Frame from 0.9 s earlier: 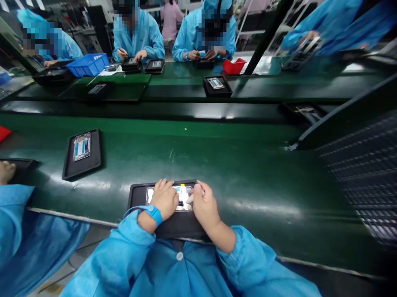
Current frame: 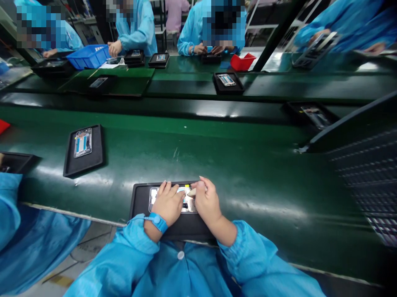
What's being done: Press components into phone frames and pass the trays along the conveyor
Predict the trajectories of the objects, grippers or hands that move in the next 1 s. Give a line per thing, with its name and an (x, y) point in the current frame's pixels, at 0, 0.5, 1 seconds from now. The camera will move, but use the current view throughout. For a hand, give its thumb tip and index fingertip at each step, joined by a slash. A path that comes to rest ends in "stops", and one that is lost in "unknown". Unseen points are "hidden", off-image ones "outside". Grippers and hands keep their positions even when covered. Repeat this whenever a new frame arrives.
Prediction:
white pointed pressing tool: (194, 191) (191, 190) (202, 183)
right hand: (199, 183)/(198, 178) (188, 187)/(184, 184) (208, 171)/(204, 172)

